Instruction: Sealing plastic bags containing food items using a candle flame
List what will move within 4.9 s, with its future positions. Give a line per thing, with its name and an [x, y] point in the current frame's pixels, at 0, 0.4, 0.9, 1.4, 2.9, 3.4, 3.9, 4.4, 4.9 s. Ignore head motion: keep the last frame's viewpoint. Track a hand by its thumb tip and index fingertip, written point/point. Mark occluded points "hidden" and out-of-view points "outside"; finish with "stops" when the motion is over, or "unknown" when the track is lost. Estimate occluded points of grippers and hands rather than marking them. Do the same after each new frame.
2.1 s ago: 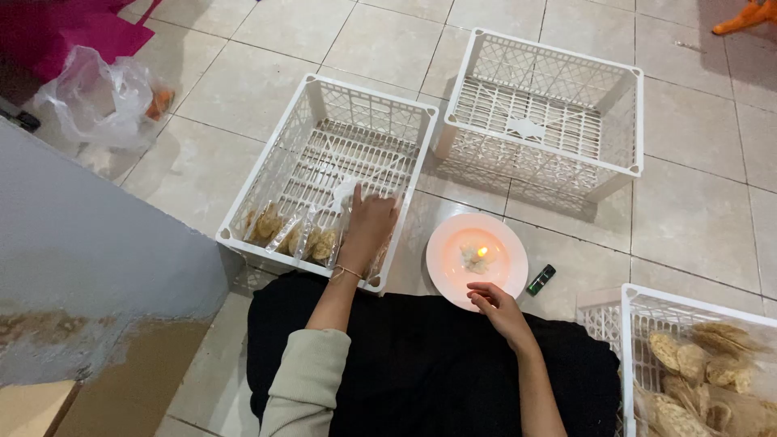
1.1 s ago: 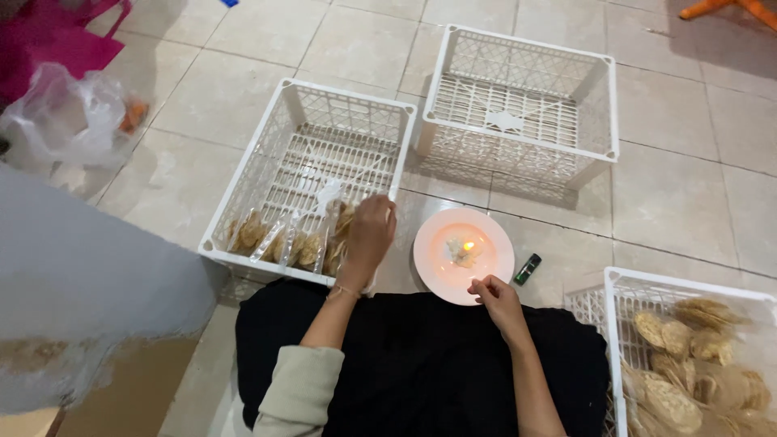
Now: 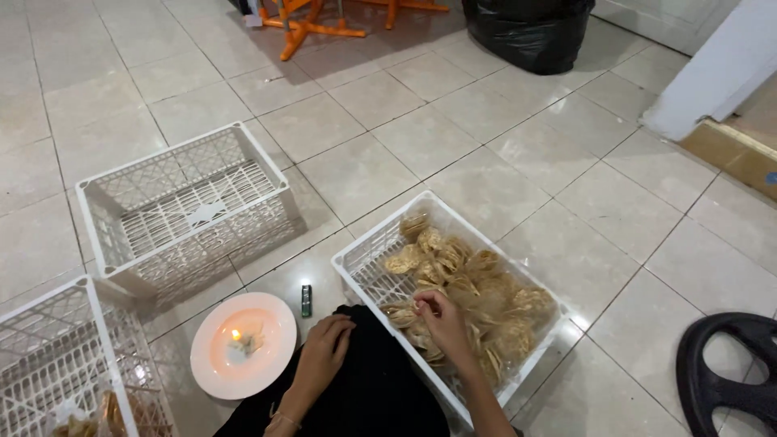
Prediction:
clear plastic bag of round chips: [414, 226] [414, 226] [421, 228] [356, 270] [236, 407] [252, 419] [253, 422] [239, 423] [235, 412]
left hand: [349, 333]/[354, 324] [386, 317]/[387, 314] [379, 317]/[384, 317] [355, 299]/[331, 273] [214, 384]/[231, 385] [240, 391]/[246, 392] [237, 388]/[228, 395] [212, 382]/[217, 380] [208, 386]/[206, 393]
right hand: [421, 302]/[415, 301] [412, 257]/[406, 249] [406, 234]/[405, 240] [368, 247]/[354, 239] [216, 368]/[216, 356] [233, 371]/[235, 369] [238, 374]/[238, 368] [224, 380]/[228, 385] [230, 372]/[234, 365]

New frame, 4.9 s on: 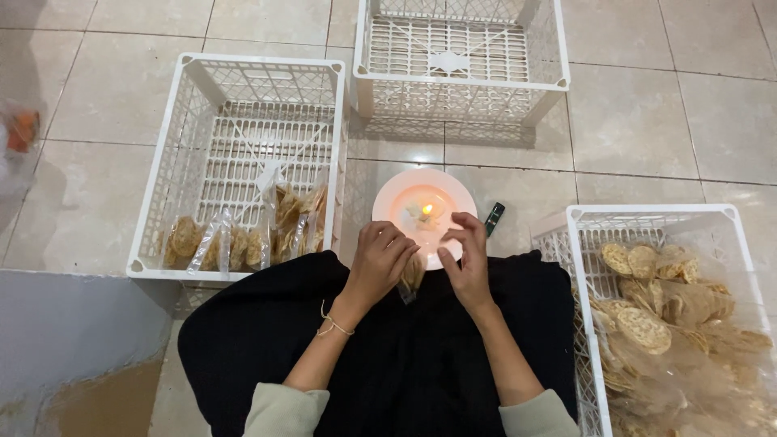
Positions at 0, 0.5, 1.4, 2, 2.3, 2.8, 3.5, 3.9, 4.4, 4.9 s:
clear plastic bag of round chips: [412, 276] [413, 272] [420, 264] [600, 385] outside outside outside outside outside outside
left hand: [418, 246]/[411, 248] [418, 248]/[413, 248] [419, 245]/[413, 246] [623, 336]/[602, 347] [717, 407]/[697, 422] [731, 425]/[710, 434] [734, 416]/[715, 422] [730, 403]/[710, 410] [700, 395]/[708, 371] [717, 421]/[744, 413]
right hand: [440, 246]/[445, 242] [410, 254]/[414, 247] [445, 253]/[451, 250] [662, 393]/[657, 381] outside outside outside outside outside outside

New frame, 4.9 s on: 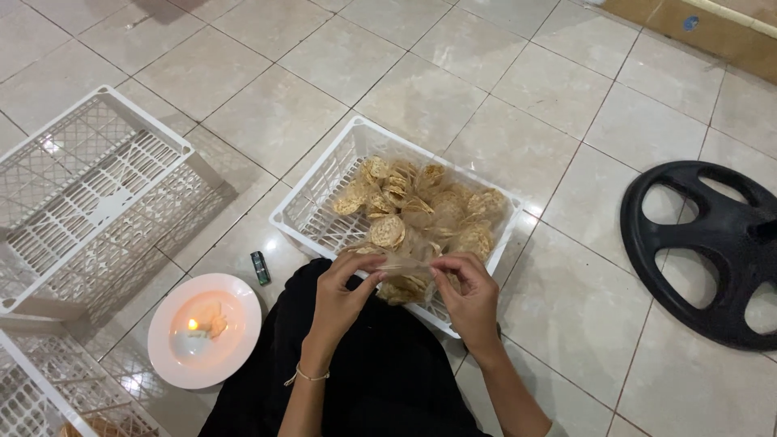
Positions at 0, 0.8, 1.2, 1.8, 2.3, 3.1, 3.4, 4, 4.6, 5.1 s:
clear plastic bag of round chips: [404, 283] [295, 288] [218, 342] [222, 376] [228, 384] stops
left hand: [387, 273]/[386, 256] [265, 271]/[268, 264] [175, 344]/[184, 335] [202, 379]/[207, 376] [211, 381]/[214, 377] [214, 367]/[225, 371] [221, 361]/[233, 363] [209, 368]/[221, 374] [222, 362]/[232, 365] [218, 363]/[225, 362]
right hand: [434, 268]/[433, 258] [326, 251]/[328, 244] [243, 292]/[240, 284] [223, 343]/[214, 340] [222, 367]/[220, 364] [220, 352]/[212, 355] [220, 373]/[205, 364] [218, 357]/[208, 360] [220, 372]/[208, 365] [218, 363]/[213, 366]

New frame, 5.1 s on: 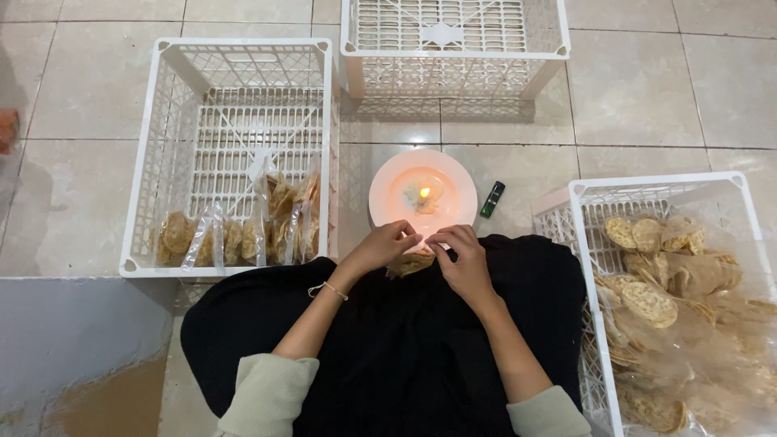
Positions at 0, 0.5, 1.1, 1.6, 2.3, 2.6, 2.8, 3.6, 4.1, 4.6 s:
left hand: [417, 238]/[416, 240] [417, 245]/[418, 243] [416, 237]/[416, 240] [418, 240]/[419, 245] [415, 239]/[416, 245] [419, 240]/[416, 242] [424, 248]/[415, 244] [413, 228]/[411, 233] [415, 221]/[403, 207] [397, 217]/[395, 217]
right hand: [430, 245]/[428, 245] [431, 239]/[431, 236] [434, 238]/[435, 228] [440, 242]/[429, 234] [426, 251]/[427, 240] [427, 250]/[426, 247] [427, 248]/[425, 246] [431, 235]/[428, 230] [442, 223]/[439, 223] [440, 217]/[437, 217]

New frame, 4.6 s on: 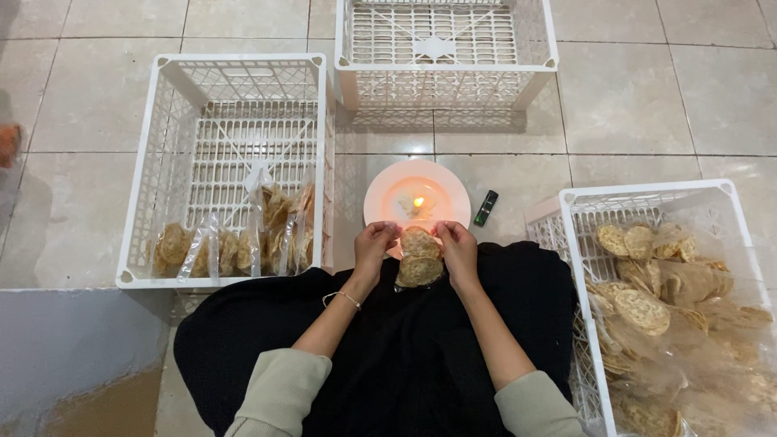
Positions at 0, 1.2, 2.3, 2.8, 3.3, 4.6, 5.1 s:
clear plastic bag of round chips: [419, 256] [406, 250] [395, 245] stops
left hand: [395, 225]/[393, 224] [381, 220]/[381, 222] [371, 215]/[374, 215] [370, 213]/[370, 215] [372, 212]/[371, 213] stops
right hand: [438, 224]/[434, 224] [423, 218]/[424, 219] [413, 214]/[414, 216] [413, 215]/[414, 215] [414, 214]/[416, 214] [417, 214]/[417, 214] [420, 213]/[421, 213]

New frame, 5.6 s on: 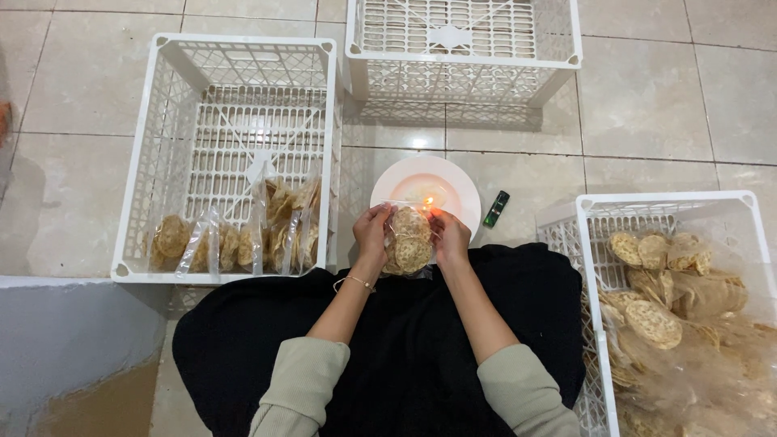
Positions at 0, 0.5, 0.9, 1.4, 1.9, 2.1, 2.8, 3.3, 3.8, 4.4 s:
left hand: [391, 204]/[389, 204] [386, 204]/[384, 205] [376, 205]/[375, 208] [375, 207]/[377, 211] [377, 212]/[377, 214] [375, 215]/[374, 216] [375, 219]/[374, 220] [377, 220]/[377, 221] [382, 219]/[382, 220] [385, 219]/[386, 220]

